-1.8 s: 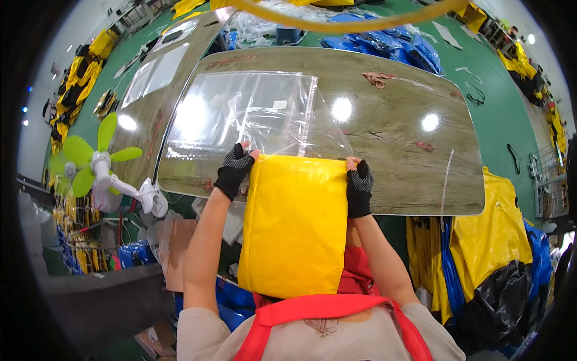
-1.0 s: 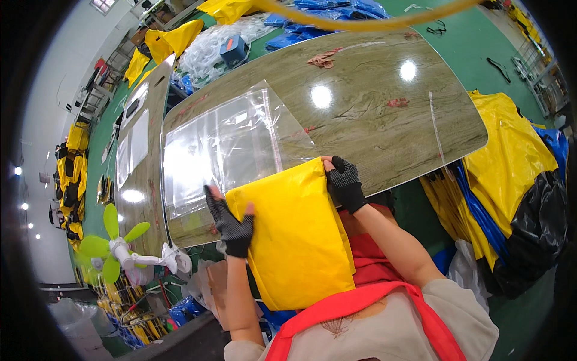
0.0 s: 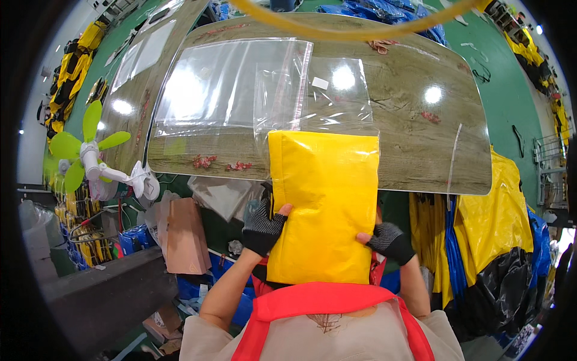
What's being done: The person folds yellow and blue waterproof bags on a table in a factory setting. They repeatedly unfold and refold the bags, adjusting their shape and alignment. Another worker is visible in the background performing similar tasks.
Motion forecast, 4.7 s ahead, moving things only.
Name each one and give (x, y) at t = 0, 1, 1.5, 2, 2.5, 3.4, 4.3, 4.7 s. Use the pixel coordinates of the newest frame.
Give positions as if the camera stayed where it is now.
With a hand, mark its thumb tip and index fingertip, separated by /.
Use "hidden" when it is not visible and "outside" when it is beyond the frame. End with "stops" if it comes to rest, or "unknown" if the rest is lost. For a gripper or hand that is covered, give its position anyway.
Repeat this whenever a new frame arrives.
folded yellow waterproof bag: (323, 206) (324, 205) (321, 210) (326, 211) (321, 207) (367, 151) (440, 132) (444, 137)
clear plastic packaging bag: (316, 104) (311, 106) (322, 119) (319, 138) (322, 172) (361, 151) (439, 127) (451, 123)
left hand: (289, 209)/(280, 192) (253, 180)/(260, 167) (268, 190)/(267, 182) (249, 187)/(258, 181) (265, 218)/(272, 205) (343, 212)/(344, 169) (400, 117)/(364, 39) (281, 25)/(313, 45)
right hand: (359, 237)/(363, 232) (383, 141)/(390, 130) (353, 255)/(348, 244) (384, 203)/(384, 199) (362, 258)/(355, 235) (402, 196)/(416, 176) (516, 146)/(508, 119) (529, 115)/(526, 111)

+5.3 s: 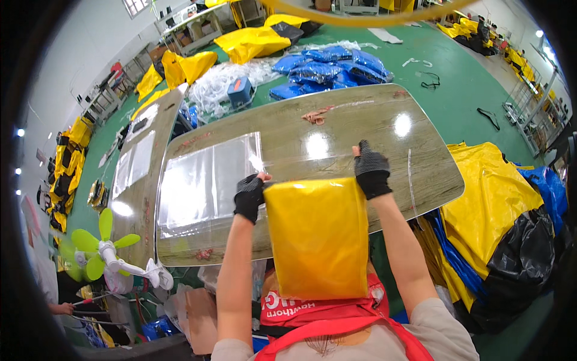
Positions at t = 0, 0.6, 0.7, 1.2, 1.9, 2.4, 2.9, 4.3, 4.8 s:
folded yellow waterproof bag: (318, 236) (313, 231) (315, 228) (316, 229) (326, 229) (328, 241) (344, 248) hidden hidden
clear plastic packaging bag: (317, 226) (312, 221) (314, 221) (315, 221) (326, 227) (329, 239) (344, 248) hidden hidden
yellow and black waterproof bag: (496, 209) (496, 209) (496, 209) (496, 209) (496, 209) (496, 209) (496, 209) (355, 196) (323, 182)
thin adhesive backing strip: hidden (315, 179) (356, 129) (406, 103) stops
left hand: (263, 174)/(269, 179) (264, 171)/(271, 171) (259, 171)/(267, 170) (247, 169)/(253, 171) (251, 216)/(253, 218) (325, 198)/(320, 171) (311, 229)/(307, 207) (225, 171)/(220, 166) (174, 206)/(165, 200)
right hand: (355, 151)/(360, 150) (285, 143)/(286, 145) (346, 77)/(349, 79) (368, 152)/(356, 154) (383, 195)/(377, 197) (381, 215)/(377, 210) (360, 214)/(362, 194) (263, 328)/(253, 316) (436, 156)/(440, 149)

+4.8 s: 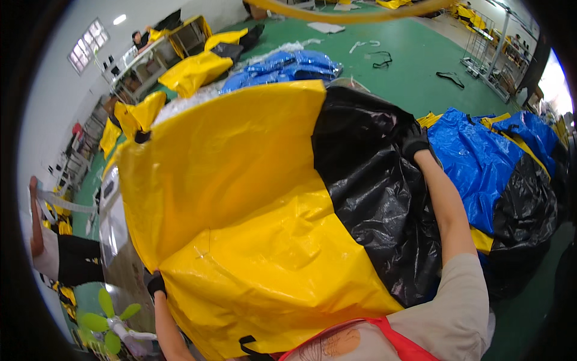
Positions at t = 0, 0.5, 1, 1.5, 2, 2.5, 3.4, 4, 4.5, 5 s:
yellow and black waterproof bag: (284, 212) (263, 211) (288, 229) (289, 229) (306, 224) (308, 227) (307, 236) (251, 267) (281, 246) (305, 226)
left hand: (155, 267)/(145, 263) (289, 275)/(283, 242) (259, 268)/(242, 243) (296, 335)/(299, 311) (300, 260)/(288, 231) (214, 268)/(202, 250) (281, 293)/(284, 274) (149, 339)/(149, 331) (203, 287)/(179, 273) (316, 254)/(302, 220)
right hand: (401, 143)/(402, 134) (299, 91)/(297, 77) (371, 240)/(367, 214) (357, 240)/(354, 212) (369, 172)/(369, 144) (366, 221)/(361, 186) (351, 177)/(345, 168) (358, 172)/(356, 163) (342, 195)/(348, 174) (405, 174)/(398, 153)

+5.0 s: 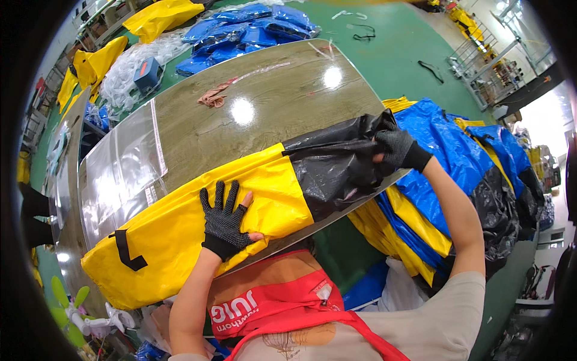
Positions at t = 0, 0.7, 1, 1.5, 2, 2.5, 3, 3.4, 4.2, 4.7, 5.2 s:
yellow and black waterproof bag: (252, 203) (234, 207) (190, 229) (165, 242) (169, 239) (184, 213) (214, 221) (225, 256) (292, 190) (295, 191) (299, 183)
clear plastic packaging bag: (122, 162) (122, 162) (122, 162) (122, 162) (122, 162) (122, 162) (122, 162) (122, 162) (122, 162) (116, 158) (168, 211)
left hand: (263, 236)/(249, 194) (285, 190)/(273, 158) (280, 191)/(271, 161) (182, 263)/(175, 249) (103, 286)/(109, 276) (205, 173)/(194, 155) (242, 186)/(241, 157) (216, 196)/(219, 175) (231, 168)/(225, 160) (180, 162)/(165, 131) (191, 269)/(188, 251)
right hand: (375, 158)/(371, 133) (407, 147)/(392, 131) (271, 200)/(275, 168) (209, 240)/(188, 229) (158, 241)/(155, 211) (176, 246)/(166, 242) (240, 268)/(233, 257) (263, 232)/(252, 218) (334, 202)/(324, 187) (342, 202)/(335, 190) (344, 195)/(335, 184)

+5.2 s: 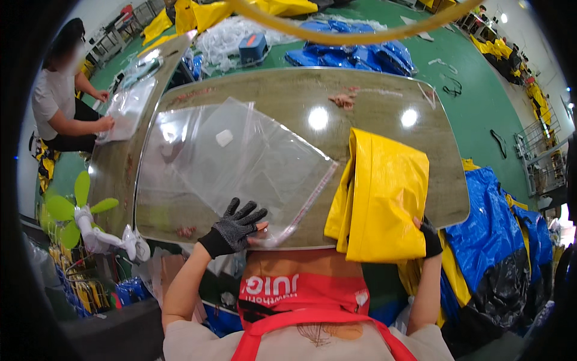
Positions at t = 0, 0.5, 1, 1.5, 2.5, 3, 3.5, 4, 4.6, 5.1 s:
yellow and black waterproof bag: (383, 197) (347, 251) (283, 261) (282, 261) (286, 257) (287, 263) (291, 266) (287, 272) stops
clear plastic packaging bag: (257, 171) (259, 178) (249, 173) (237, 167) (264, 163) (265, 171) (281, 181) (273, 188) (278, 207) (278, 229)
clear plastic packaging bag: (248, 167) (252, 169) (233, 158) (220, 161) stops
left hand: (254, 232)/(260, 215) (268, 210)/(274, 196) (257, 235)/(259, 206) (257, 241)/(257, 212) (251, 237)/(240, 206) (240, 228)/(243, 224) (256, 271)/(256, 262) (249, 275)/(249, 259) (236, 253)/(238, 238) (235, 260)/(238, 245)
right hand: (416, 220)/(409, 210) (390, 263)/(384, 245) (329, 242)/(327, 230) (287, 171)/(291, 173) (316, 207)/(313, 200) (315, 229)/(312, 218) (332, 276)/(332, 265) (324, 284)/(321, 261) (344, 246)/(346, 231) (335, 262)/(336, 249)

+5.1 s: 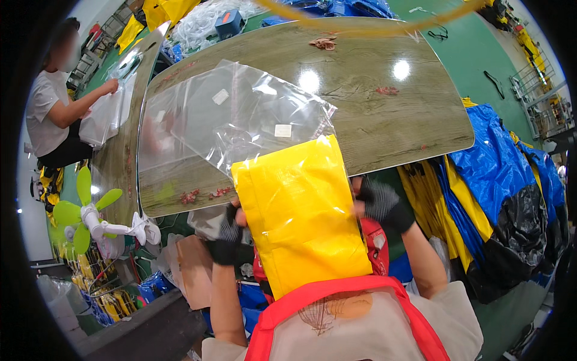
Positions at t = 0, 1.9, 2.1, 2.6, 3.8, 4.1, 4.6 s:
yellow and black waterproof bag: (302, 215) (326, 55) (380, 56) (303, 68) (379, 97) (364, 107) (335, 190)
clear plastic packaging bag: (284, 167) (314, 54) (366, 55) (296, 72) (377, 103) (363, 112) (336, 184)
left hand: (245, 211)/(246, 197) (346, 161)/(335, 137) (361, 190)/(349, 134) (422, 158)/(461, 70) (263, 116)/(261, 37) (176, 81)/(207, 73) (249, 92)/(257, 106)
right hand: (348, 193)/(347, 183) (434, 124)/(430, 104) (435, 132)/(465, 80) (395, 132)/(415, 92) (443, 80)/(427, 76) (463, 57)/(448, 51) (389, 59)/(383, 73)

